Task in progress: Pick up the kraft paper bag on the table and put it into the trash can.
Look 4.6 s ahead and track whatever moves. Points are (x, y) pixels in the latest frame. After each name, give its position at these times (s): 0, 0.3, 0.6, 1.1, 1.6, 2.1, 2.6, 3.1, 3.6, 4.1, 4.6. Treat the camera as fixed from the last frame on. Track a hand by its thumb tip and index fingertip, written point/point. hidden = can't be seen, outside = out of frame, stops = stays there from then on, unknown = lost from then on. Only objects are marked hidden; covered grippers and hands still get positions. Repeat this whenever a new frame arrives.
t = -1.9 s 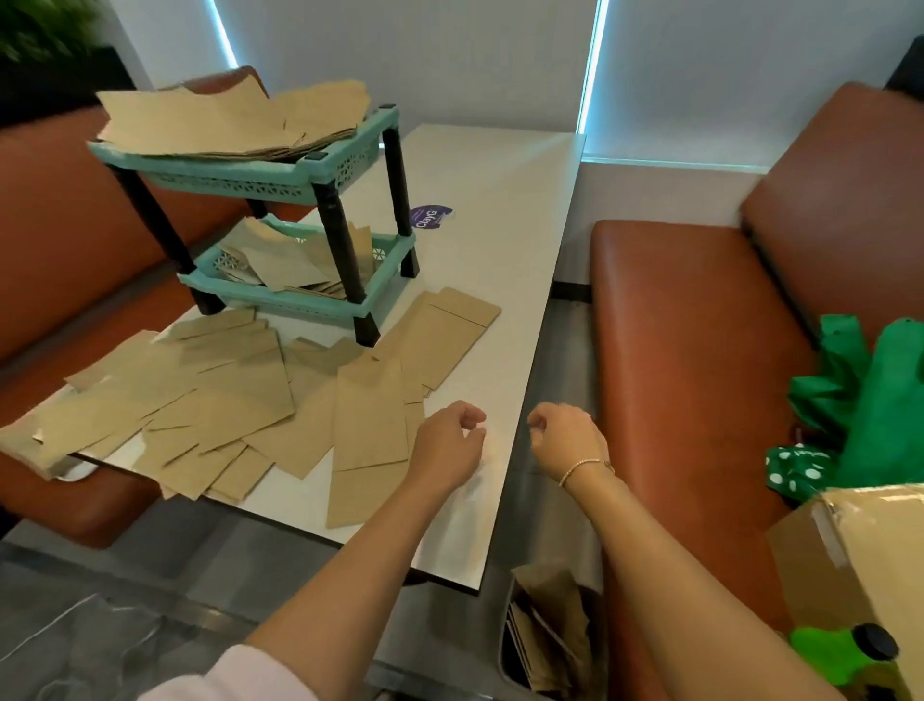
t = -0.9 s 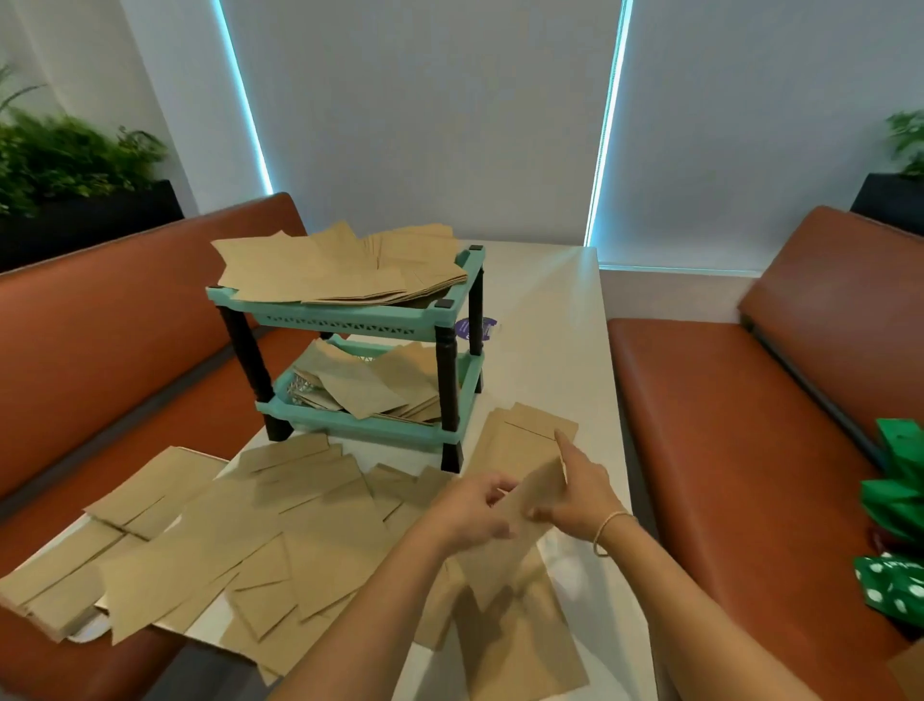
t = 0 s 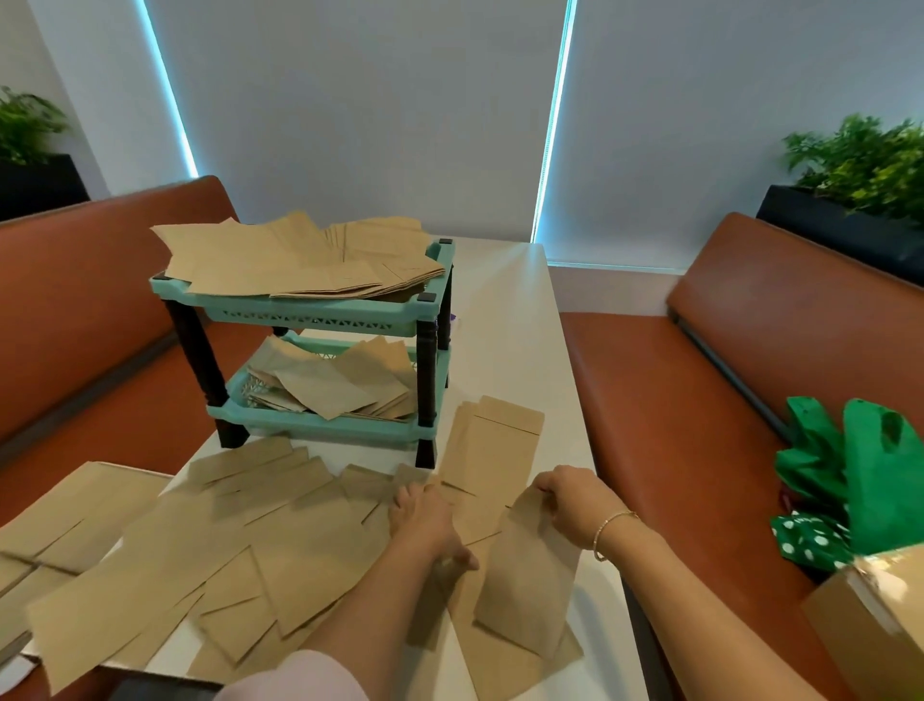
bunch of kraft paper bags: (528, 572) (531, 579) (560, 580) (739, 650) outside outside outside hidden hidden hidden hidden
bunch of kraft paper bags: (500, 449) (500, 449) (500, 449) (500, 449) (500, 449) (500, 449) (500, 449) (500, 449) (529, 460) (562, 460) (574, 430)
left hand: (477, 553)/(431, 487) (469, 544)/(447, 504) (545, 507)/(541, 502) (697, 534)/(684, 511) (686, 571)/(683, 557) (639, 562)/(637, 549) (570, 519)/(557, 498) (488, 489)/(440, 460) (475, 448)/(482, 446) (490, 436)/(496, 431) (496, 476)/(457, 446)
right hand: (557, 492)/(530, 485) (561, 499)/(531, 493) (563, 495)/(551, 487) (759, 574)/(743, 581) (734, 690)/(700, 672) (693, 694)/(667, 681) (646, 504)/(624, 493) (585, 493)/(569, 478) (563, 476)/(557, 442) (597, 450)/(652, 431) (637, 414)/(616, 408)

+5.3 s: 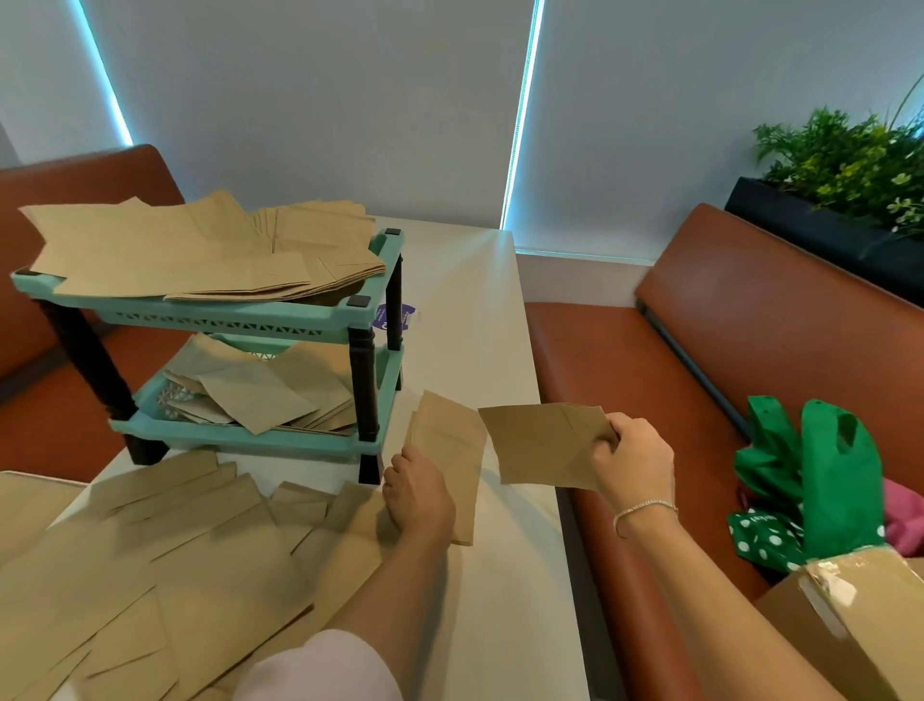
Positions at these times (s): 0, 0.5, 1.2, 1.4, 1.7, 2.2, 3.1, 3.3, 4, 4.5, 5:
bunch of kraft paper bags: (546, 445) (547, 479) (541, 489) (550, 504) (618, 523) (730, 665) outside outside hidden hidden hidden
bunch of kraft paper bags: hidden (441, 462) (441, 462) (441, 462) (441, 462) (441, 462) (441, 462) (441, 462) (441, 462) (504, 501) (462, 529)
left hand: (427, 481)/(410, 454) (466, 447)/(487, 430) (482, 473)/(490, 458) (492, 485)/(502, 473) (540, 505)/(545, 487) (629, 558)/(615, 530) (607, 569)/(604, 550) (571, 544)/(569, 528) (445, 511)/(388, 482) (467, 532)/(462, 523) (377, 557)/(337, 503)
right hand: (612, 441)/(592, 431) (613, 431)/(591, 433) (600, 440)/(590, 411) (602, 449)/(601, 441) (648, 467)/(660, 480) (742, 626)/(719, 593) (640, 645)/(621, 632) (620, 567)/(600, 557) (569, 529)/(551, 522) (519, 483)/(570, 424) (519, 481)/(493, 477)

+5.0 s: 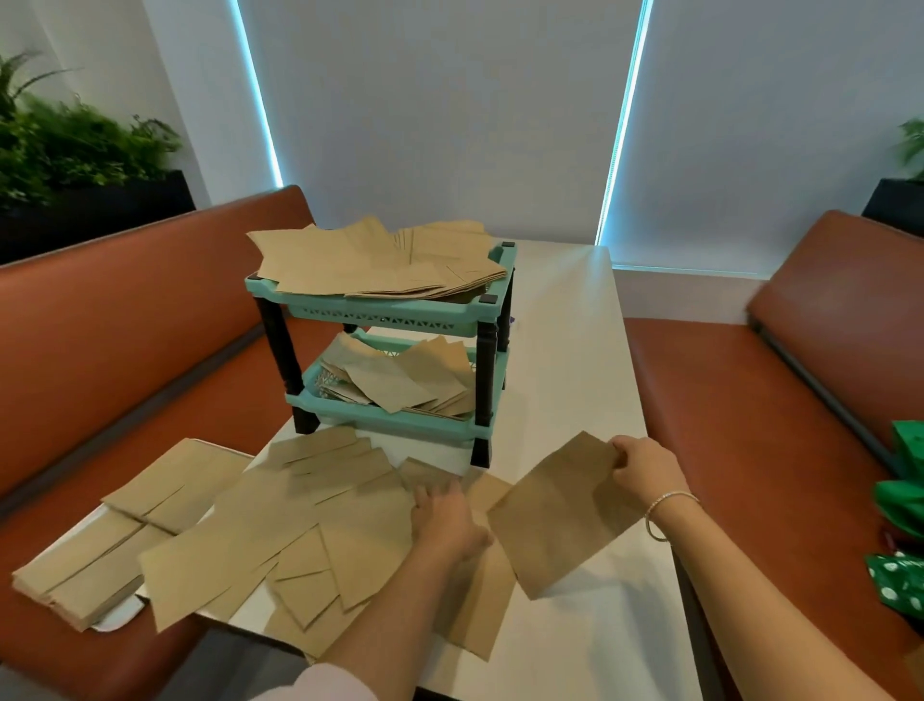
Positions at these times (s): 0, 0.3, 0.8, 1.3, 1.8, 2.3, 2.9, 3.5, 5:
bunch of kraft paper bags: (566, 513) (582, 540) (526, 564) (517, 566) (509, 564) (518, 558) (741, 587) outside hidden
left hand: (490, 526)/(455, 477) (479, 527)/(465, 496) (512, 502)/(516, 501) (369, 469)/(349, 475) (360, 488)/(328, 463) (423, 449)/(426, 435) (813, 534)/(832, 525) (779, 583)/(767, 564) (595, 545)/(590, 530)
right hand: (627, 467)/(600, 463) (636, 463)/(611, 464) (576, 498)/(567, 498) (565, 492)/(548, 498) (542, 482)/(526, 487) (556, 478)/(537, 479) (845, 556)/(820, 542) outside (641, 539)/(616, 531)

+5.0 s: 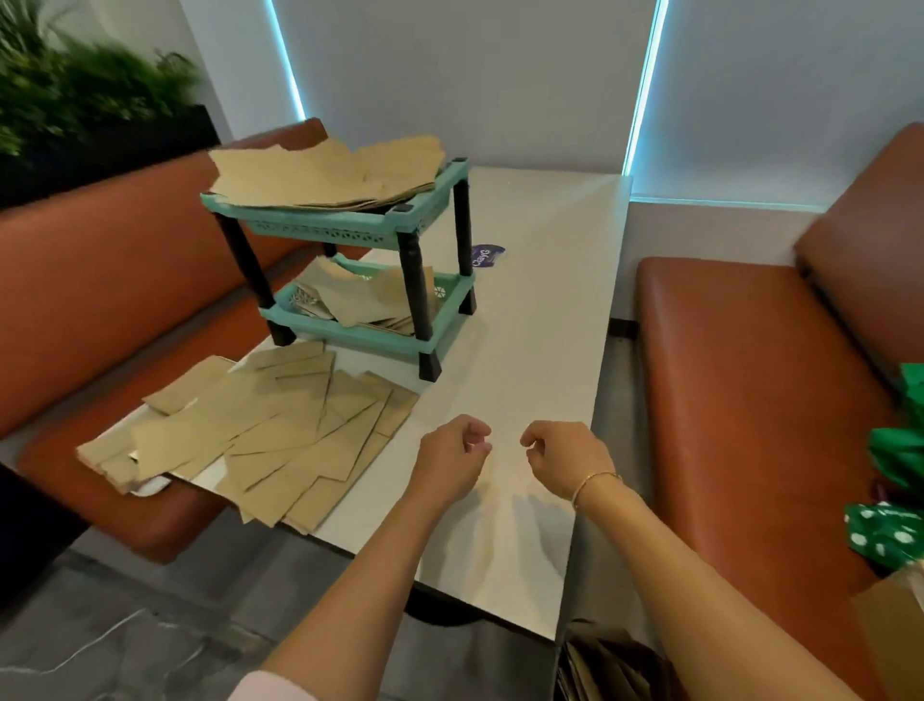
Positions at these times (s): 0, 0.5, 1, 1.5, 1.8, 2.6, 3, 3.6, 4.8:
bunch of kraft paper bags: (199, 426) (199, 426) (197, 434) (213, 426) (276, 417) (329, 445) (331, 444) (327, 450) (342, 446)
left hand: (486, 441)/(488, 429) (336, 407)/(312, 386) (283, 406)/(255, 390) (266, 389)/(268, 398) (287, 354)/(280, 373) (278, 384)/(274, 389) (276, 387)/(281, 393) (294, 402)/(280, 399) (293, 379)/(292, 383)
right hand: (535, 441)/(519, 435) (416, 413)/(407, 409) (385, 402)/(381, 399) (361, 397)/(357, 396) (312, 392)/(337, 343) (382, 377)/(370, 377) (380, 373)/(371, 372) (374, 356)/(369, 349) (401, 371)/(410, 380)

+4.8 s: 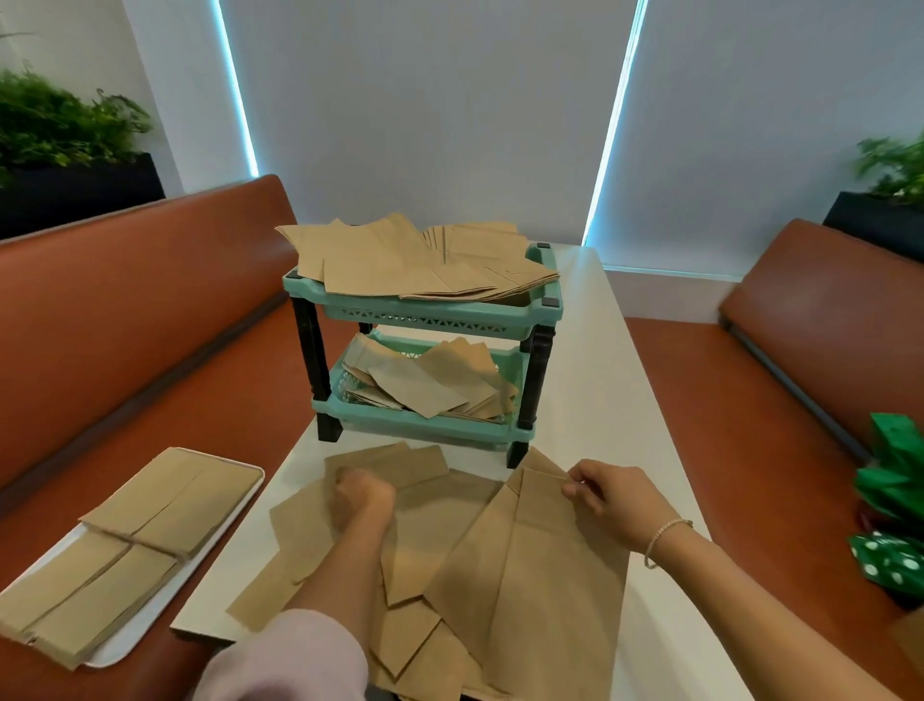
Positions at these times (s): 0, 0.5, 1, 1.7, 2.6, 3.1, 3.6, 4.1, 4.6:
bunch of kraft paper bags: (540, 581) (545, 590) (564, 603) (723, 587) outside outside outside hidden hidden
left hand: (366, 484)/(360, 488) (400, 475)/(387, 496) (404, 484)/(393, 498) (632, 463)/(630, 462) (802, 550)/(782, 533) (764, 568)/(765, 556) (756, 570)/(755, 562) (614, 556)/(596, 537) (467, 524)/(435, 503)
right hand: (564, 477)/(561, 484) (566, 481)/(563, 482) (600, 500)/(598, 503) (705, 459)/(678, 444) (863, 677)/(819, 650) outside (759, 634)/(731, 624) (690, 533)/(665, 525) (578, 532)/(562, 522)

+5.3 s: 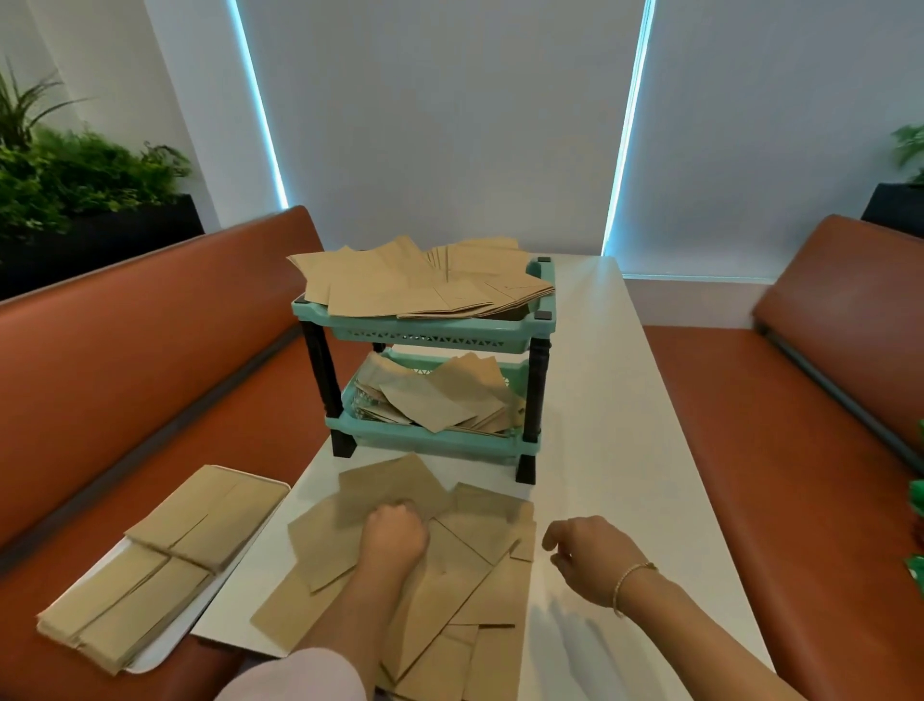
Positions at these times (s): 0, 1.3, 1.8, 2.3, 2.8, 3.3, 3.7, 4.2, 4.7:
bunch of kraft paper bags: (368, 509) (404, 476) (496, 491) (524, 492) (540, 474) (683, 539) outside outside outside
left hand: (417, 510)/(404, 513) (409, 470)/(416, 467) (448, 466)/(421, 438) (399, 548)/(389, 534) (426, 480)/(426, 493) (671, 483)/(672, 474) (875, 531)/(847, 492) (819, 561)/(815, 543) (794, 560)/(794, 547)
right hand: (550, 543)/(535, 534) (521, 534)/(508, 493) (559, 469)/(547, 474) (580, 471)/(560, 469) (597, 460)/(576, 463) (786, 456)/(752, 496) outside outside outside

